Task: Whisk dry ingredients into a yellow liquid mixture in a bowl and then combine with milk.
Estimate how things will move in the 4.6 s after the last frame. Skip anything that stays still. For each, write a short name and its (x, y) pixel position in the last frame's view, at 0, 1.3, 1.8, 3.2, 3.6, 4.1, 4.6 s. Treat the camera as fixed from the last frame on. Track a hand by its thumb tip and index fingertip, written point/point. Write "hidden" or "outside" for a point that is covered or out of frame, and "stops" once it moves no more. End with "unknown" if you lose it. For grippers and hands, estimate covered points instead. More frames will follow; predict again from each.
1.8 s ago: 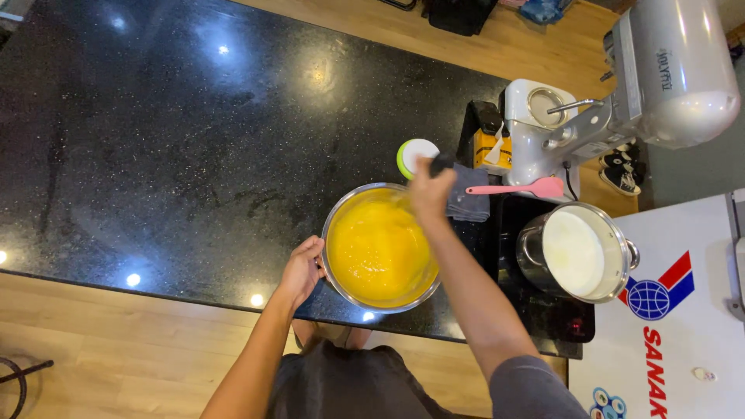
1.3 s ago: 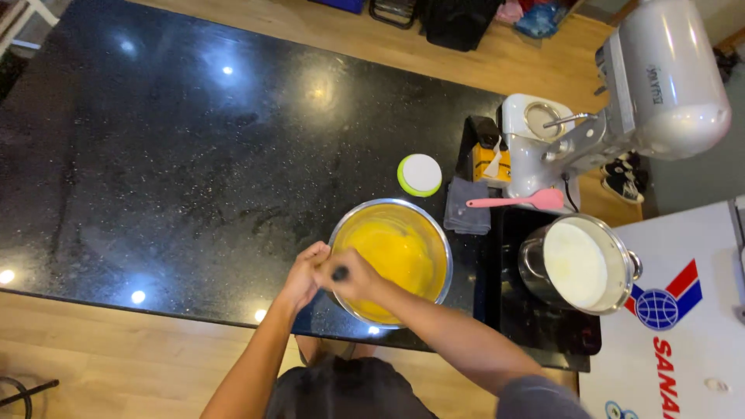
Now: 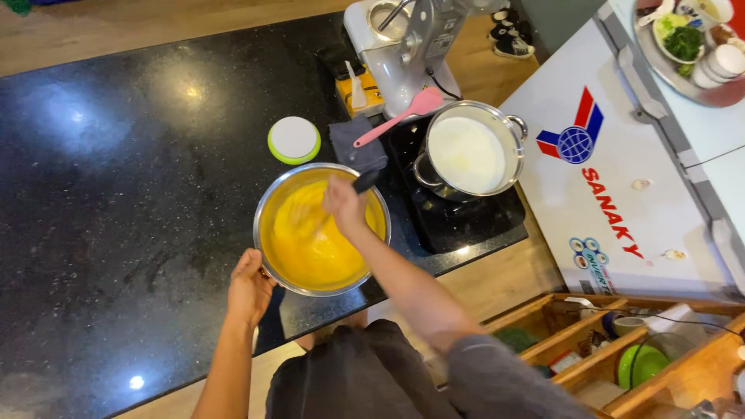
wire whisk with black handle: (332, 207) (324, 229) (339, 219) (369, 204) (350, 222) (376, 210) (394, 204)
steel mixing bowl of yellow batter: (321, 229) (309, 248) (320, 259) (321, 251) (325, 251) (336, 244) (336, 244)
left hand: (256, 253)/(264, 259) (247, 272)/(254, 278) (252, 274)/(259, 284) (249, 262)/(255, 270) (253, 257)/(260, 266) (242, 297)/(254, 304) (427, 232)/(416, 228)
right hand: (337, 177)/(348, 194) (310, 205)/(329, 213) (326, 185)/(340, 193) (359, 167)/(366, 178) (334, 194)/(349, 209) (372, 166)/(374, 186) (421, 125)/(419, 101)

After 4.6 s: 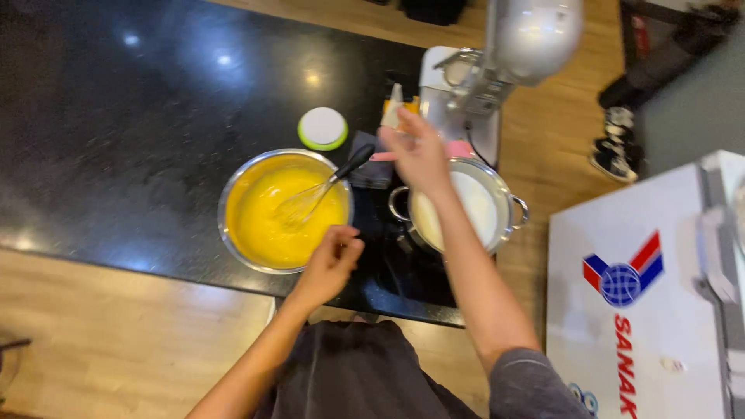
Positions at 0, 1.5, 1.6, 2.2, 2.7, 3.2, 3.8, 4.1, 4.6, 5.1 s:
left hand: (352, 239)/(349, 232) (394, 179)/(393, 194) (394, 179)/(393, 194) (396, 183)/(395, 198) (388, 188)/(388, 203) (346, 232)/(347, 239) (192, 214)/(186, 220) (206, 208)/(217, 214) (217, 200)/(230, 213) (219, 200)/(233, 212)
right hand: (390, 135)/(405, 115) (517, 202)/(506, 209) (517, 203)/(506, 212) (519, 205)/(508, 212) (522, 205)/(510, 206) (554, 243)/(543, 239) (564, 264)/(554, 258) (530, 274)/(522, 269) (520, 271)/(506, 256) (521, 269)/(510, 259)

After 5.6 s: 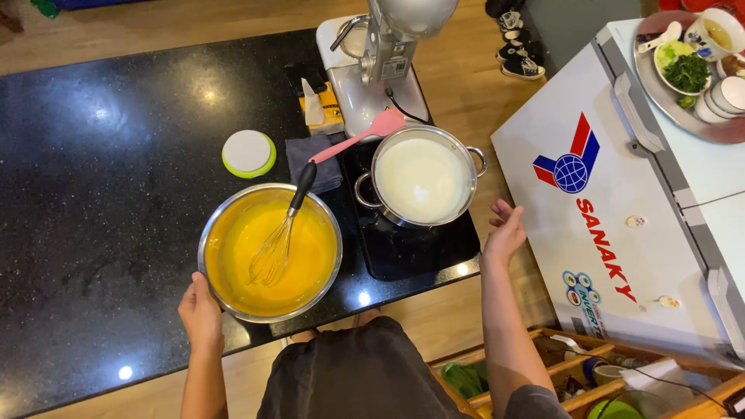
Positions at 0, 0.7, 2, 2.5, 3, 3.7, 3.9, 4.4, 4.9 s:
left hand: (196, 275)/(217, 288) (339, 220)/(329, 206) (363, 177)/(360, 177) (360, 179)/(356, 179) (357, 184)/(359, 187) (355, 193)/(358, 202) (354, 186)/(357, 196) stops
right hand: (519, 208)/(498, 202) (510, 179)/(502, 177) (495, 155)/(493, 147) (492, 156)/(488, 149) (487, 157)/(482, 150) (482, 158)/(477, 149) (484, 162)/(480, 153) stops

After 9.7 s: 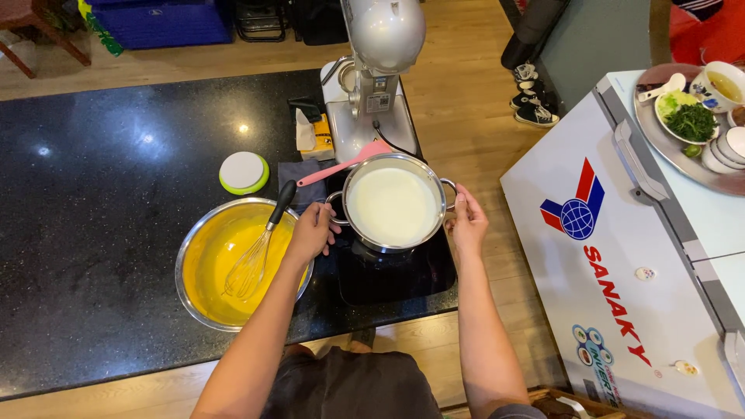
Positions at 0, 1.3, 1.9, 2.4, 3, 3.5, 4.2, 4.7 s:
wire whisk with black handle: (264, 236) (264, 236) (264, 236) (264, 236) (264, 236) (264, 236) (259, 258) (269, 269)
two-handled steel pot of milk: (393, 203) (395, 202) (391, 205) (328, 189) (198, 217) (176, 228) (159, 228) (150, 228)
left hand: (330, 205)/(333, 215) (331, 205)/(333, 211) (333, 195)/(332, 204) (262, 195)/(254, 202) (126, 240)/(125, 247) (110, 259)/(113, 267) (98, 263)/(91, 284) (87, 263)/(84, 286)
right hand: (460, 194)/(456, 186) (461, 194)/(457, 186) (456, 194)/(453, 187) (400, 157)/(396, 145) (262, 169)/(257, 161) (265, 174)/(272, 159) (264, 205)/(268, 224) (273, 225)/(280, 248)

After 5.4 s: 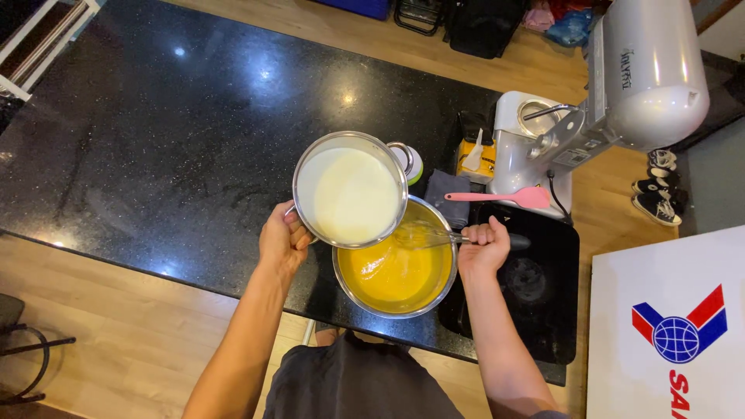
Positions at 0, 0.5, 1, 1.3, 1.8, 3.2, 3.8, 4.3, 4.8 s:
wire whisk with black handle: (445, 236) (449, 251) (458, 236) (453, 237) (433, 244) (449, 226) (441, 231) (451, 216) (458, 222)
two-handled steel pot of milk: (349, 190) (351, 193) (351, 192) (349, 187) (352, 185) (362, 182) stops
left hand: (290, 200)/(284, 221) (291, 200)/(285, 220) (290, 198)/(284, 220) (288, 195)/(284, 216) (293, 191)/(288, 213) (303, 187)/(298, 207) stops
right hand: (494, 219)/(492, 241) (476, 216)/(476, 242) (485, 212)/(484, 234) (474, 211)/(479, 231) (459, 217)/(464, 234) (471, 205)/(473, 222) (460, 205)/(464, 221) (468, 203)/(467, 212) (466, 196)/(470, 210)

